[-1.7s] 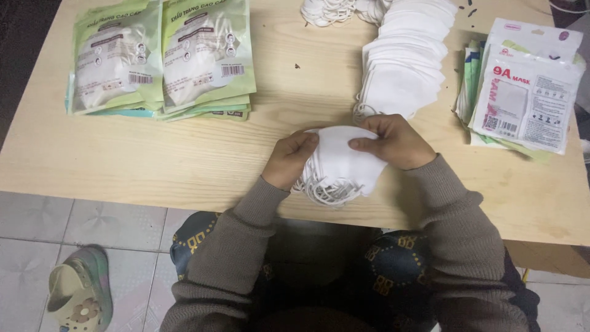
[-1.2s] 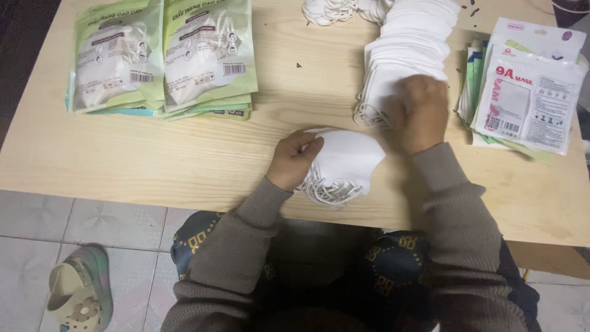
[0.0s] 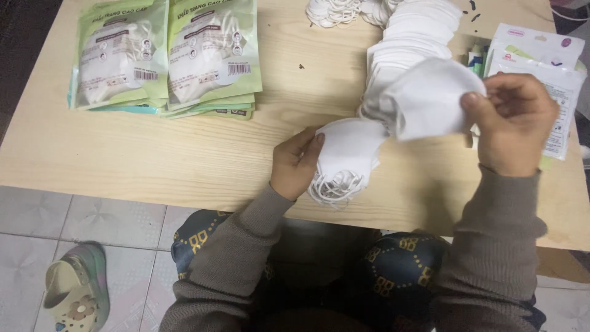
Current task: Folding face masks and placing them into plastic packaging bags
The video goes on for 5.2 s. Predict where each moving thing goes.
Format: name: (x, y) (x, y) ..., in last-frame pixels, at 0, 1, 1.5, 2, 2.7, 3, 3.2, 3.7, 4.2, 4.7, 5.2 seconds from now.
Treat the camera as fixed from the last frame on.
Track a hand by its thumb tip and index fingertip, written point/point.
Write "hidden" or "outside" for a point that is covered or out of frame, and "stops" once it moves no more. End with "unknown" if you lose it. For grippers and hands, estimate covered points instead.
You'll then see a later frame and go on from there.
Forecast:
stack of white face masks: (345, 159) (332, 172) (339, 174) (310, 130) (325, 141) (335, 158) (333, 156) (326, 151) (328, 162) (336, 156) (335, 156)
white face mask: (431, 100) (364, 152) (361, 163) hidden hidden hidden hidden hidden hidden hidden hidden
white face mask: hidden hidden hidden hidden hidden (388, 113) (390, 117) (389, 115) (341, 156) hidden hidden
left hand: (320, 137)/(329, 129) (325, 136)/(332, 131) (330, 140)/(337, 134) (269, 113)/(274, 105) (289, 121)/(294, 112) (315, 135)/(320, 128) (315, 134)/(320, 127) (310, 132)/(315, 124) (315, 134)/(322, 126) stops
right hand: (463, 94)/(481, 87) (382, 131)/(385, 122) (373, 140)/(372, 133) (346, 153)/(352, 128) (401, 118)/(420, 78) (403, 115)/(412, 93) (405, 111)/(414, 101) (420, 100)/(416, 96) (356, 137)/(354, 132) (397, 118)/(407, 94) (415, 112)/(415, 106)

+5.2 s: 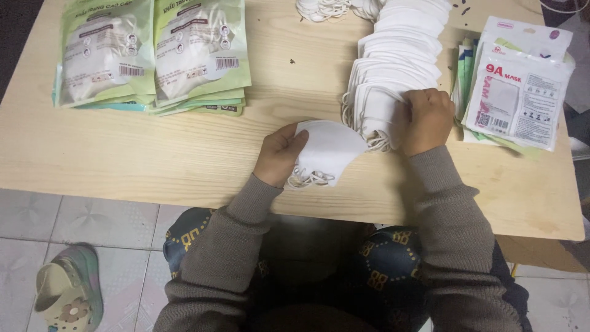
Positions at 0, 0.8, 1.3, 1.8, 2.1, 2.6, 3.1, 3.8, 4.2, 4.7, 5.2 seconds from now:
stack of white face masks: (327, 151) (326, 151) (322, 150) (322, 160) (325, 156) (326, 155) (315, 159) (328, 155) (327, 154) (316, 160) (326, 156)
white face mask: (383, 113) (388, 112) (378, 113) (332, 155) hidden hidden hidden hidden hidden hidden hidden
white face mask: hidden hidden hidden hidden (397, 102) (384, 111) (344, 152) hidden hidden hidden hidden
white face mask: hidden hidden hidden hidden hidden hidden hidden (379, 107) (379, 111) (348, 148) hidden
right hand: (406, 107)/(406, 100) (416, 95)/(413, 93) (412, 95)/(415, 97) (346, 131)/(345, 125) (351, 124)/(355, 117) (406, 100)/(412, 90) (354, 133)/(357, 124) (391, 108)/(405, 83) (406, 99)/(410, 99) (358, 129)/(364, 120) (355, 122)/(359, 117)

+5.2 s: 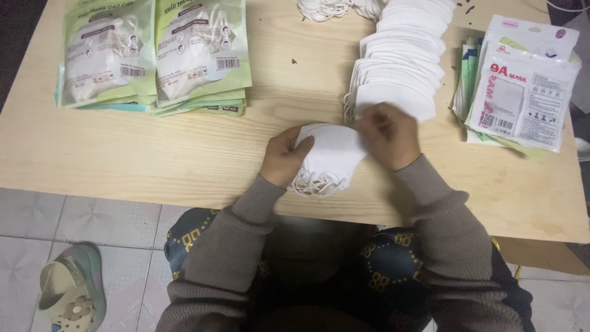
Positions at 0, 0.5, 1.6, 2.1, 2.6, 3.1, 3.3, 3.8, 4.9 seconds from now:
stack of white face masks: (328, 157) (329, 157) (329, 156) (325, 148) (314, 151) (323, 148) (320, 146) (323, 141) (325, 147)
white face mask: (392, 100) (392, 100) (386, 109) (381, 109) (307, 162) hidden hidden hidden hidden
white face mask: hidden hidden hidden hidden hidden hidden (380, 101) (375, 117) (339, 143)
left hand: (314, 135)/(314, 125) (308, 139)/(309, 114) (309, 142)/(318, 136) (304, 135)/(312, 131) (314, 121)/(318, 123) (304, 128)/(303, 128) (303, 125)/(302, 125) (303, 116)/(308, 113) (320, 123)/(330, 120)
right hand: (358, 123)/(362, 117) (396, 106)/(406, 91) (410, 103)/(414, 97) (426, 90)/(433, 88) (350, 135)/(355, 124) (394, 110)/(406, 93) (386, 113)/(400, 92) (390, 106)/(398, 103) (348, 122)/(351, 113)

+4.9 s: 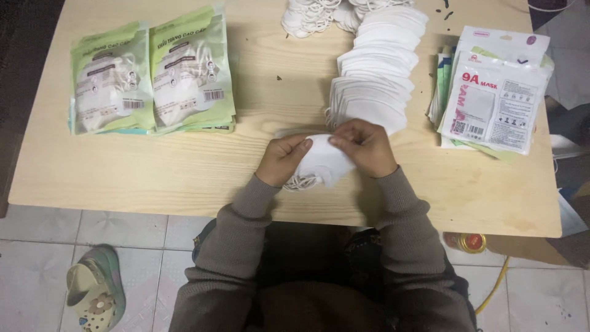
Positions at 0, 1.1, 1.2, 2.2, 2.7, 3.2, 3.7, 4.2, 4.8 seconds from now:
white face mask: hidden hidden hidden (359, 117) (361, 122) (359, 121) (372, 125) (329, 163) hidden
left hand: (309, 140)/(317, 137) (298, 136)/(305, 135) (299, 136)/(307, 135) (300, 135)/(307, 131) (298, 134)/(305, 132) (298, 135)/(305, 133) (299, 136)/(306, 135) (304, 139)/(313, 136) (303, 139)/(310, 135)
right hand: (334, 138)/(337, 130) (346, 144)/(353, 127) (336, 146)/(343, 130) (374, 119)/(383, 108) (384, 115)/(386, 114) (374, 117)/(377, 108) (391, 113)/(399, 112) (333, 144)/(337, 137) (369, 121)/(375, 110)

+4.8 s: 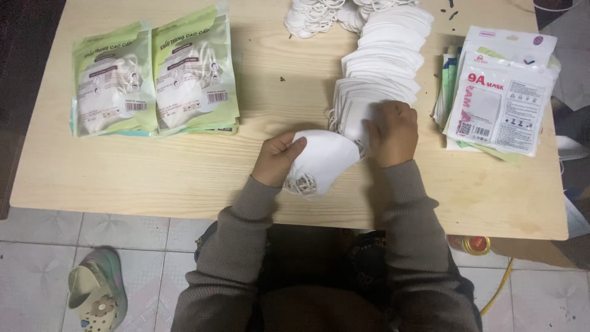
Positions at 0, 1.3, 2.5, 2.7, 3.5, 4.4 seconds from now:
white face mask: (360, 118) (336, 160) hidden hidden hidden hidden
white face mask: hidden hidden (357, 115) (357, 115) (374, 142) (330, 159)
right hand: (372, 120)/(378, 109) (339, 142)/(341, 136) (373, 117)/(376, 113) (372, 121)/(381, 107) (386, 124)/(395, 116) (368, 118)/(377, 105)

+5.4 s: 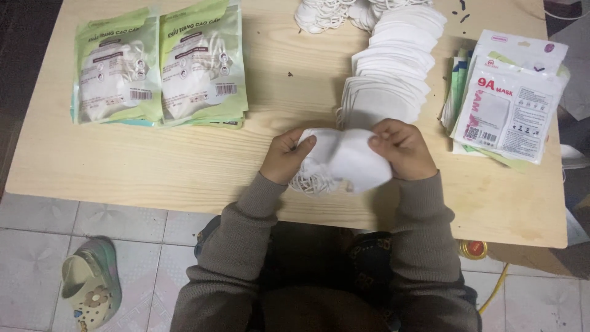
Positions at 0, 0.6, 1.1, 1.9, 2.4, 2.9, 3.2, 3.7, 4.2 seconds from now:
stack of white face masks: (315, 160) (320, 162) (331, 160) (320, 164) (330, 160) (330, 160) (330, 160) (313, 161) (324, 163)
white face mask: (360, 160) (335, 157) hidden hidden hidden hidden hidden hidden hidden
white face mask: hidden hidden (371, 111) (341, 153) (337, 154) hidden hidden hidden hidden
white face mask: hidden hidden hidden hidden (380, 103) (375, 112) (389, 101) (356, 160) (339, 151)
left hand: (313, 135)/(317, 129) (314, 133)/(322, 135) (314, 137)/(318, 135) (309, 138)/(302, 114) (311, 141)/(303, 112) (311, 141)/(303, 113) (309, 141)/(303, 114) (305, 140)/(300, 118) (306, 133)/(303, 114)
right hand: (371, 139)/(371, 135) (340, 136)/(342, 132) (390, 115)/(404, 102) (354, 142)/(361, 140) (359, 121)/(368, 116) (399, 115)/(407, 109) (414, 108)/(428, 108) (374, 143)/(374, 132) (356, 143)/(361, 135)

